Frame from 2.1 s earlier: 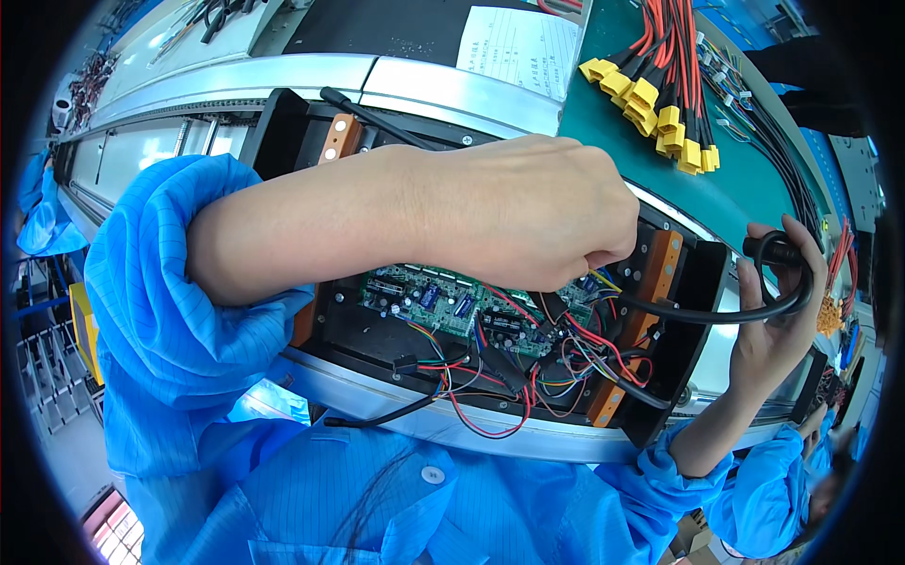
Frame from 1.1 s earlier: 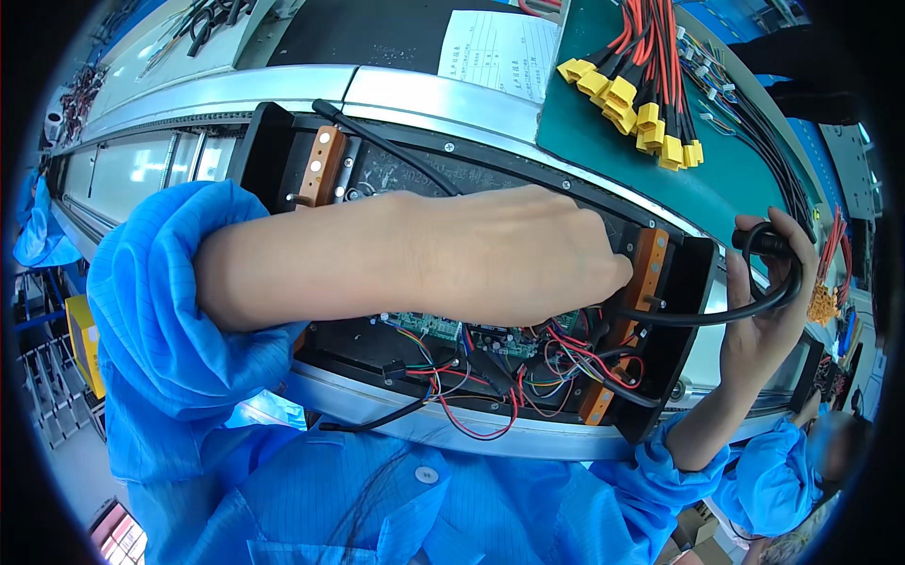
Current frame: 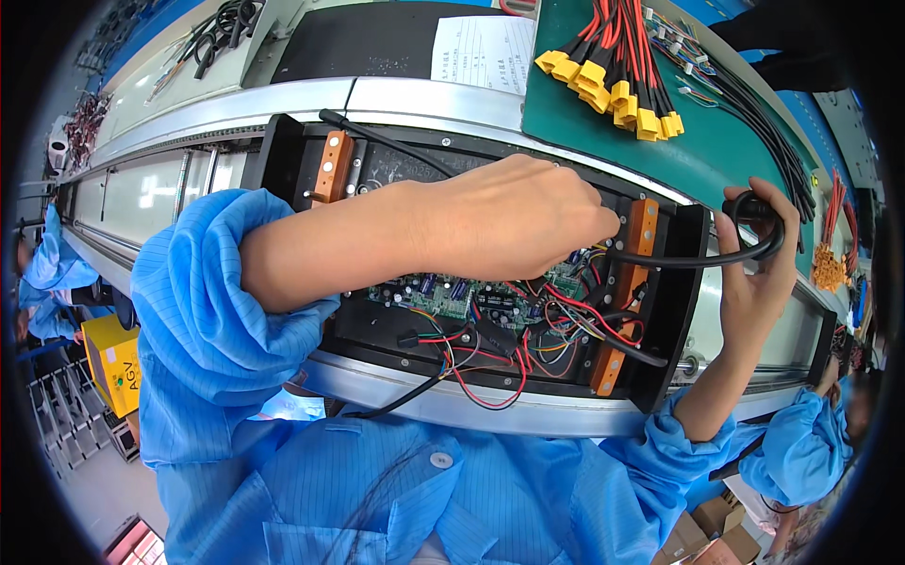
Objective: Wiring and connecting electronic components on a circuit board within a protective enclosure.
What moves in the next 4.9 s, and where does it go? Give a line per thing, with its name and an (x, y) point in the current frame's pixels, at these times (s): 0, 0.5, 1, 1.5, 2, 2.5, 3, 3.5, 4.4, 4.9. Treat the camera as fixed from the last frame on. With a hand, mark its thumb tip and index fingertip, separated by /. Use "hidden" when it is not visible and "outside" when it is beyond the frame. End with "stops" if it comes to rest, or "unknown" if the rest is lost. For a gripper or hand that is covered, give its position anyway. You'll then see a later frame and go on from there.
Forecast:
looped black cable with yellow, blue and green leads: (733, 257) (725, 253) (724, 254) (723, 273) (723, 278) (720, 279) (718, 267) (714, 250) stops
left hand: (551, 239)/(566, 230) (548, 240)/(562, 226) (552, 235)/(571, 223) (550, 251)/(561, 238) (546, 253)/(563, 242) (530, 255)/(557, 248) (542, 249)/(566, 243) (558, 235)/(553, 227) (563, 238)/(556, 233) (550, 230)/(546, 225)
right hand: (714, 215)/(751, 180) (710, 209)/(745, 175) (707, 209)/(740, 176) (702, 229)/(737, 186) (706, 235)/(737, 188) (705, 233)/(736, 186) (705, 226)/(736, 182) (699, 212)/(730, 175) stops

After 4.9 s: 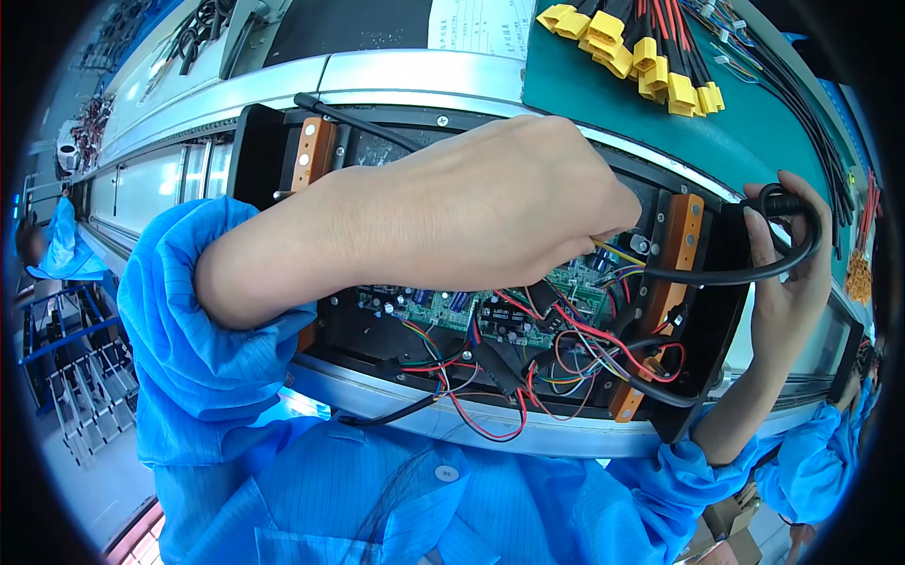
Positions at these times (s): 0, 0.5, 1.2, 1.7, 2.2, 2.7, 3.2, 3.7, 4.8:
looped black cable with yellow, blue and green leads: (764, 273) (758, 277) (764, 296) (765, 295) (764, 281) (762, 273) (720, 265) (689, 276) (679, 233)
left hand: (563, 232)/(558, 225) (558, 232)/(549, 230) (549, 261)/(564, 244) (552, 260)/(567, 253) (575, 250)/(587, 243) (563, 246)/(574, 239) (555, 249)/(560, 239) (538, 264)/(536, 254) (550, 254)/(551, 248)

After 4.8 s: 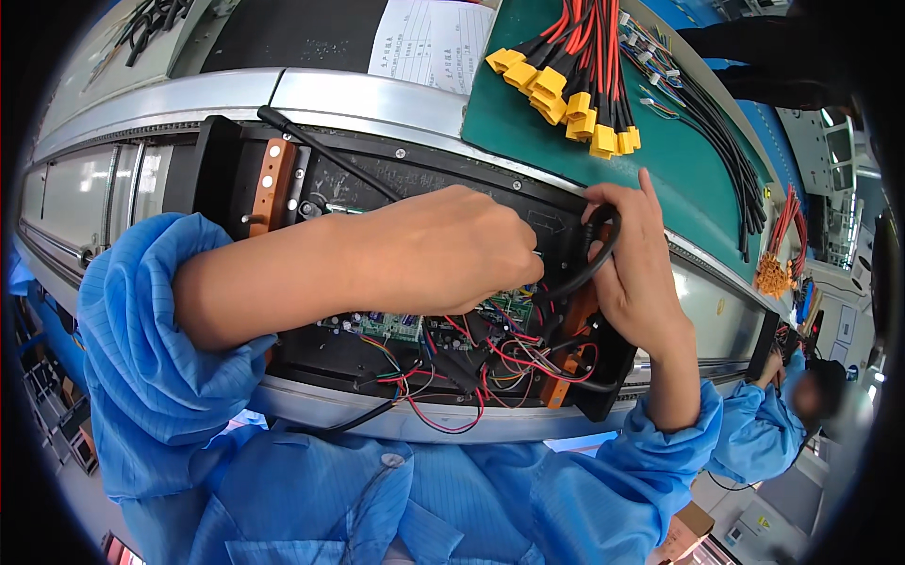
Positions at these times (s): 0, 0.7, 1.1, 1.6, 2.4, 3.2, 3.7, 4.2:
looped black cable with yellow, blue and green leads: (600, 258) (593, 259) (591, 258) (594, 266) (591, 262) (578, 309) (580, 261) (599, 250)
left hand: (487, 276)/(489, 272) (493, 283)/(494, 279) (494, 282)/(501, 279) (497, 278)/(501, 275) (498, 283)/(496, 279) (495, 290)/(494, 279) (440, 298)/(440, 291) (470, 333)/(463, 324)
right hand: (596, 250)/(591, 208) (599, 255)/(596, 220) (598, 251)/(596, 219) (597, 258)/(598, 227) (583, 288)/(602, 233) (549, 317)/(559, 292) (554, 327)/(556, 306) (547, 336)/(555, 317)

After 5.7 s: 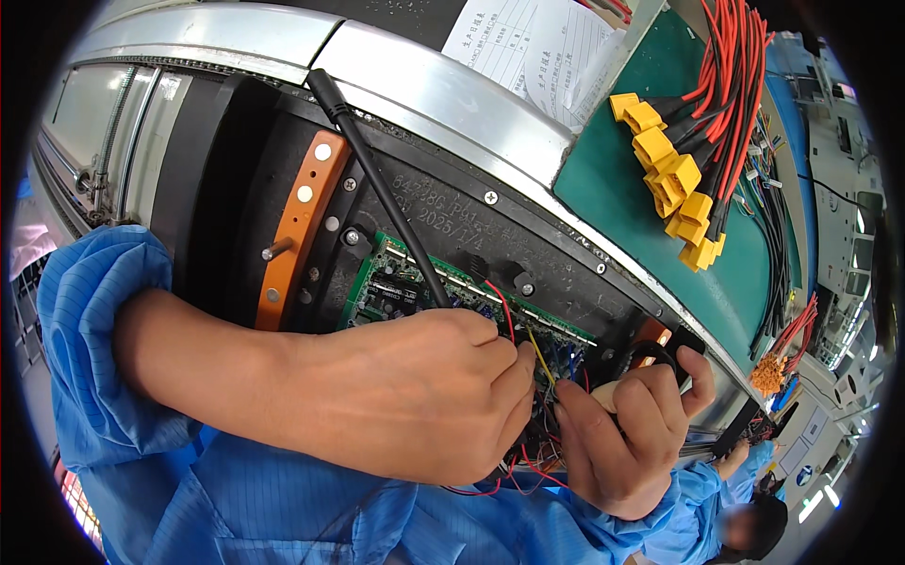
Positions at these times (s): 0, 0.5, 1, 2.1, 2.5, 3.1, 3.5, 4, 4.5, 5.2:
looped black cable with yellow, blue and green leads: (643, 350) (648, 354) (650, 404) (634, 413) (643, 409) (643, 405) (636, 400) (631, 381) (613, 346) (612, 341)
left hand: (499, 401)/(500, 383) (511, 395)/(508, 381) (532, 380)/(534, 379) (532, 371)/(530, 370) (545, 369)/(535, 371) (542, 362)/(534, 365) (545, 361)/(534, 366) (524, 354)/(519, 354) (503, 346)/(533, 339) (529, 361)/(541, 356)
right hand: (561, 413)/(567, 393) (558, 402)/(566, 384) (589, 429)/(647, 395) (586, 369)/(601, 338) (595, 369)/(684, 309) (593, 352)/(635, 321) (585, 359)/(588, 346) (697, 408)/(689, 389) (699, 355)/(691, 328) (690, 351)/(678, 326)

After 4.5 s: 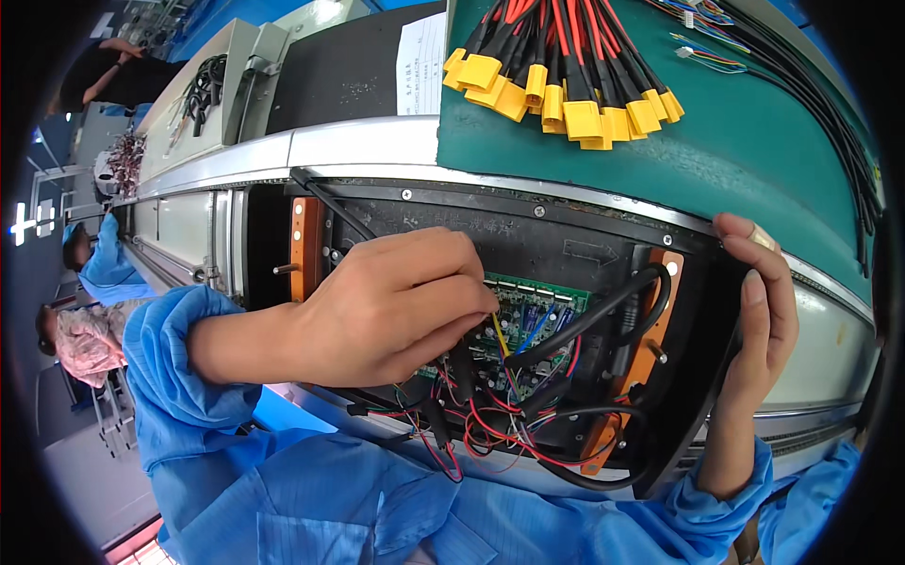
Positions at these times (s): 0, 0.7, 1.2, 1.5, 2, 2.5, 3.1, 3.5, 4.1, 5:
looped black cable with yellow, blue and green leads: (611, 299) (613, 294) (616, 296) (618, 298) (614, 292) (593, 267) (621, 293) (622, 290) (613, 256) (638, 321)
left hand: (466, 319)/(488, 305) (502, 332)/(508, 323) (513, 327)/(517, 319) (505, 325)/(509, 320) (490, 328)/(509, 304) (502, 313)/(511, 290) (529, 319)/(533, 319) (530, 314)/(537, 307) (519, 305)/(524, 288) (472, 303)/(475, 294)
right hand: (754, 278)/(728, 245) (742, 279)/(712, 252) (738, 278)/(710, 251) (738, 279)/(710, 251) (731, 270)/(702, 244) (721, 251)/(691, 225) (733, 284)/(715, 248) (659, 347)/(670, 268) (642, 333)/(657, 230) (680, 332)/(686, 265)

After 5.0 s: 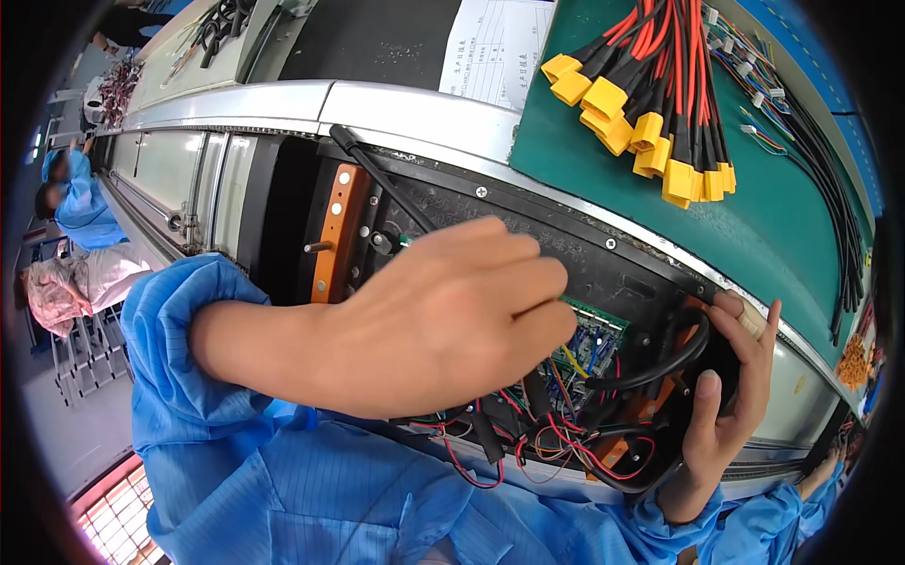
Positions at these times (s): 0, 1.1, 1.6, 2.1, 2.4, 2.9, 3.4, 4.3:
looped black cable with yellow, blue and green leads: (672, 363) (670, 357) (668, 345) (668, 327) (678, 331) (708, 331) (698, 333) (668, 341)
left hand: (524, 322)/(532, 314) (532, 342)/(556, 326) (494, 352)/(525, 335) (490, 351)/(490, 348) (506, 351)/(509, 349) (562, 365)/(578, 348) (590, 412)/(607, 404) (515, 442)/(541, 433)
right hand: (696, 374)/(707, 316) (686, 380)/(712, 306) (698, 359)/(708, 299) (712, 346)/(713, 296) (715, 350)/(717, 302) (729, 306)/(734, 287) (732, 306)/(733, 280) (573, 463)/(577, 421)

